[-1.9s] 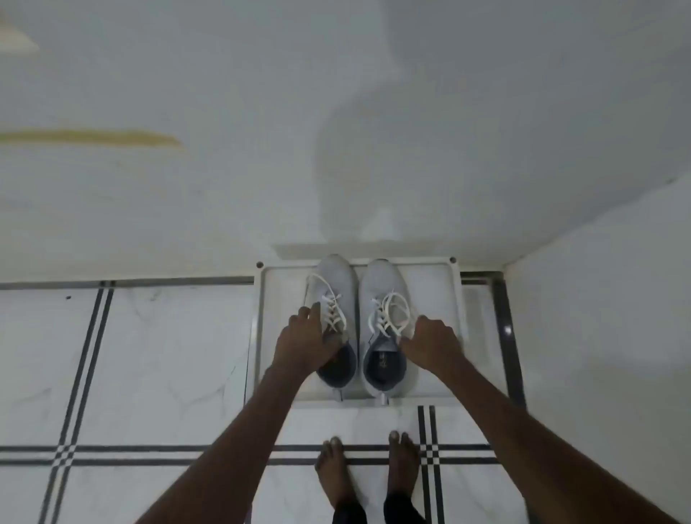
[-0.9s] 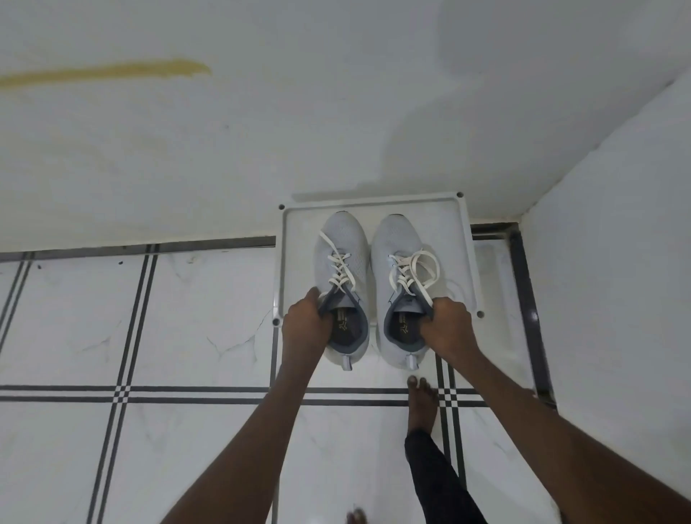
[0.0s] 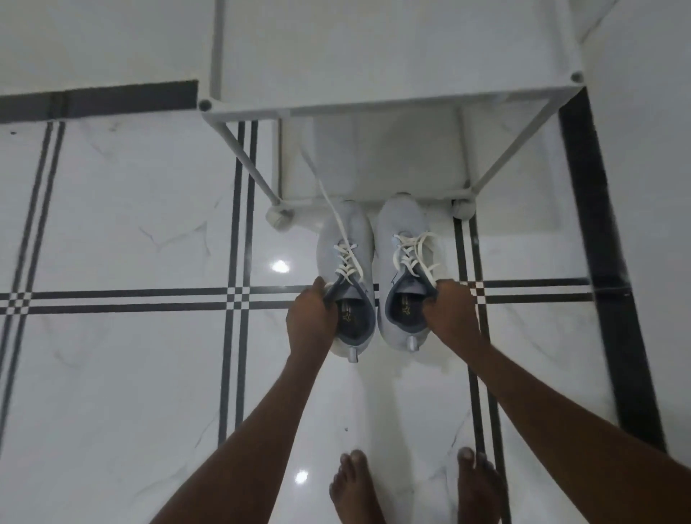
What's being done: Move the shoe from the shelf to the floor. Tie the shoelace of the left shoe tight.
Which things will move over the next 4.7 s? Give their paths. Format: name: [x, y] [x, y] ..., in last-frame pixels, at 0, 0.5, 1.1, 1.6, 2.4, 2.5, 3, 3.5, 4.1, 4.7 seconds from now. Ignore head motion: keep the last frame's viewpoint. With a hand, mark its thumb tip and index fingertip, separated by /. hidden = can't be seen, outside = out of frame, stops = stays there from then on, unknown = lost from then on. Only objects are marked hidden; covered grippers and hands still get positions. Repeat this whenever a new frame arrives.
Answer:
gray sneaker with white laces: [347, 277] [351, 277] [294, 283] [296, 287] [299, 288] [298, 289] [298, 290] [297, 294] stops
gray sneaker with white laces: [406, 272] [395, 270] [384, 273] stops
left hand: [324, 298]/[326, 293] [341, 294]/[330, 272] [289, 295]/[279, 286] [278, 297]/[274, 303] [274, 301]/[284, 295] [269, 304]/[278, 297] [261, 300]/[262, 300] [279, 273]/[276, 267] [286, 280]/[279, 282] [281, 280]/[276, 285]
right hand: [435, 301]/[436, 304] [409, 295]/[418, 292] [308, 286]/[295, 274] [327, 269]/[333, 258] [324, 287]/[319, 290] [328, 287]/[322, 290] [328, 274]/[341, 279] [306, 256]/[306, 261] [297, 273]/[287, 278] [312, 260]/[308, 260]

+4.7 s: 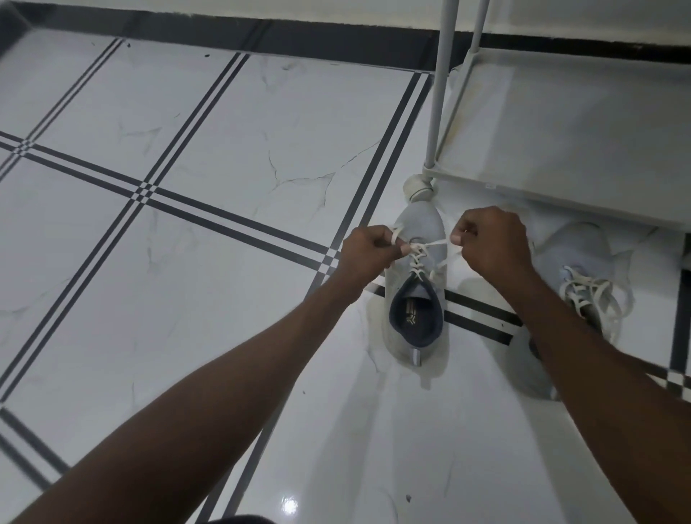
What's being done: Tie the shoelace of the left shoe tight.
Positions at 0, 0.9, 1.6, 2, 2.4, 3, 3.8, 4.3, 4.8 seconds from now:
left hand: [408, 249]/[399, 254] [407, 257]/[405, 255] [403, 278]/[402, 275] [375, 279]/[388, 285] [384, 281]/[382, 288] [411, 261]/[418, 258] [417, 256]/[423, 268] [416, 266]/[419, 272] [418, 269]/[411, 264]
right hand: [459, 240]/[454, 238] [446, 273]/[445, 271] [430, 281]/[427, 278] [456, 295]/[441, 293] [454, 289]/[455, 293] [421, 258]/[421, 259] [427, 264]/[417, 251] [428, 274]/[433, 263] [432, 272]/[426, 266]

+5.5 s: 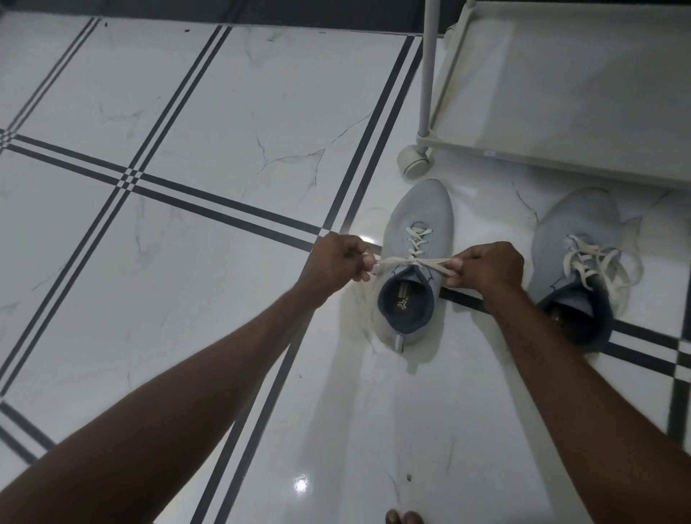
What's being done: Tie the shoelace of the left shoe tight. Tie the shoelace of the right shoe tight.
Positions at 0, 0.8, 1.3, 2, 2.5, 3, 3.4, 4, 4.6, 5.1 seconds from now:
gray sneaker with white laces: [577, 268] [577, 268] [577, 268] [577, 268] [611, 279] [627, 276] [615, 281] [617, 290] [646, 286] [658, 288]
left hand: [366, 261]/[370, 266] [391, 276]/[386, 269] [373, 282]/[370, 284] [423, 210]/[415, 213] [569, 275]/[579, 270] [505, 257]/[484, 249] [540, 280]/[545, 279] [498, 264]/[505, 270] [569, 231]/[555, 216] [583, 249]/[571, 246]
right hand: [450, 263]/[452, 264] [446, 238]/[435, 241] [452, 255]/[447, 250] [480, 214]/[475, 217] [610, 285]/[611, 277] [640, 306]/[636, 307] [603, 296]/[605, 295] [652, 314]/[651, 309] [631, 243]/[643, 225] [645, 227]/[658, 212]

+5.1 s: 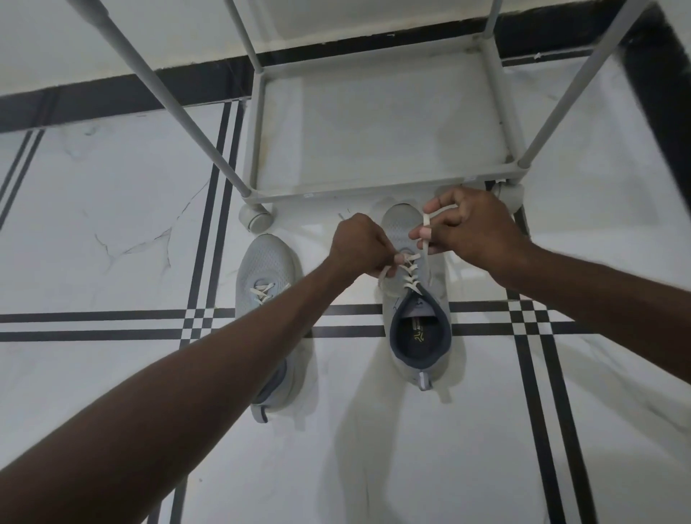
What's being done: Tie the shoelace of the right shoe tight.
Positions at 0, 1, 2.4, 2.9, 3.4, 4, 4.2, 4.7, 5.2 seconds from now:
gray sneaker with white laces: [415, 294] [414, 296] [407, 291] [412, 290] [410, 291] [399, 298] [392, 303] [387, 303] [381, 310]
left hand: [399, 258]/[391, 258] [402, 254]/[403, 250] [361, 284]/[341, 287] [405, 298]/[400, 282] [366, 292]/[381, 292] [358, 303]/[355, 308] [360, 280]/[360, 284] [389, 260]/[390, 262] [380, 271]/[381, 265]
right hand: [421, 231]/[427, 215] [416, 267]/[401, 268] [468, 282]/[461, 268] [431, 287]/[423, 285] [454, 295]/[435, 283] [443, 291]/[443, 298] [427, 288]/[428, 295] [399, 281]/[399, 281] [394, 282]/[385, 270]

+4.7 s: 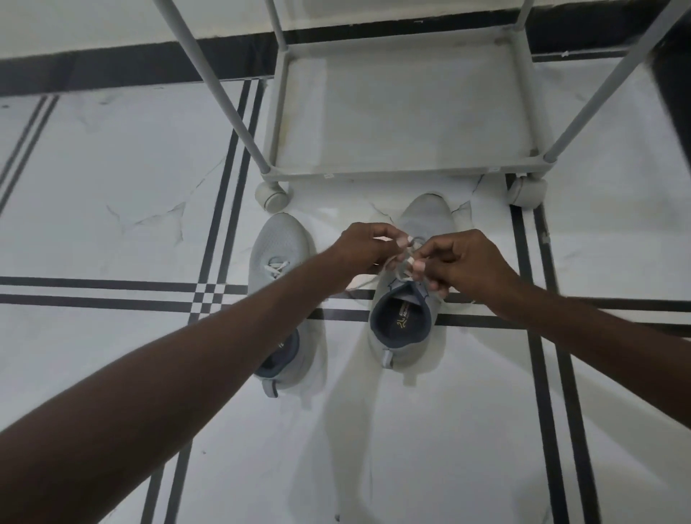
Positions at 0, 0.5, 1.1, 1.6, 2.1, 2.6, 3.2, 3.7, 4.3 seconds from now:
gray sneaker with white laces: [410, 279] [406, 284] [409, 281] [414, 284] [413, 279] [417, 282] [427, 282] [416, 275] [420, 278]
left hand: [405, 244]/[405, 247] [394, 256]/[396, 249] [416, 256]/[409, 261] [411, 269]/[403, 267] [411, 250]/[407, 248] [407, 259]/[401, 262] [381, 286]/[373, 295] [385, 280]/[380, 284] [392, 283]/[386, 289]
right hand: [416, 265]/[414, 265] [410, 266]/[402, 253] [414, 269]/[408, 248] [422, 273]/[424, 262] [423, 263]/[410, 256] [419, 271]/[410, 267] [446, 272]/[450, 273] [429, 264]/[433, 268] [430, 258]/[433, 254]

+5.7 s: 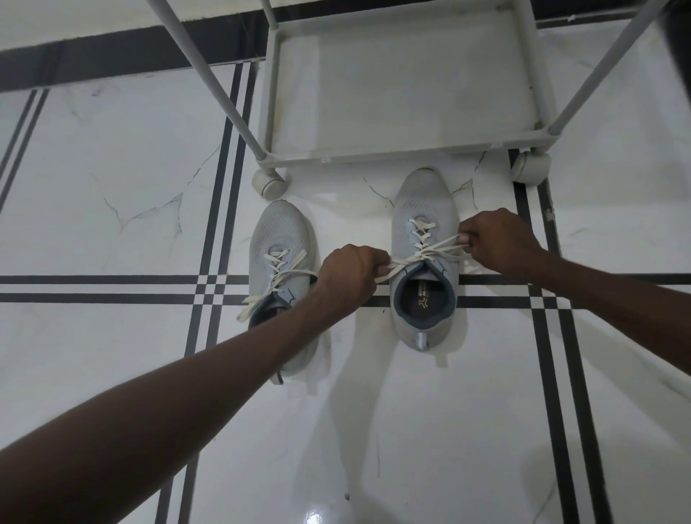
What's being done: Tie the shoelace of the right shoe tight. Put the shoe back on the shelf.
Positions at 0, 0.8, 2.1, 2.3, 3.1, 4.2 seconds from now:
gray sneaker with white laces: [282, 281] [282, 281] [291, 283] [303, 281] hidden outside
gray sneaker with white laces: [424, 259] [424, 261] [383, 267] [368, 274] hidden outside
left hand: [377, 265]/[376, 276] [368, 290]/[373, 294] [282, 325]/[267, 294] [299, 324]/[284, 299] unknown
right hand: [464, 239]/[468, 250] [465, 230]/[461, 243] [404, 299]/[421, 256] [389, 305]/[401, 294] unknown

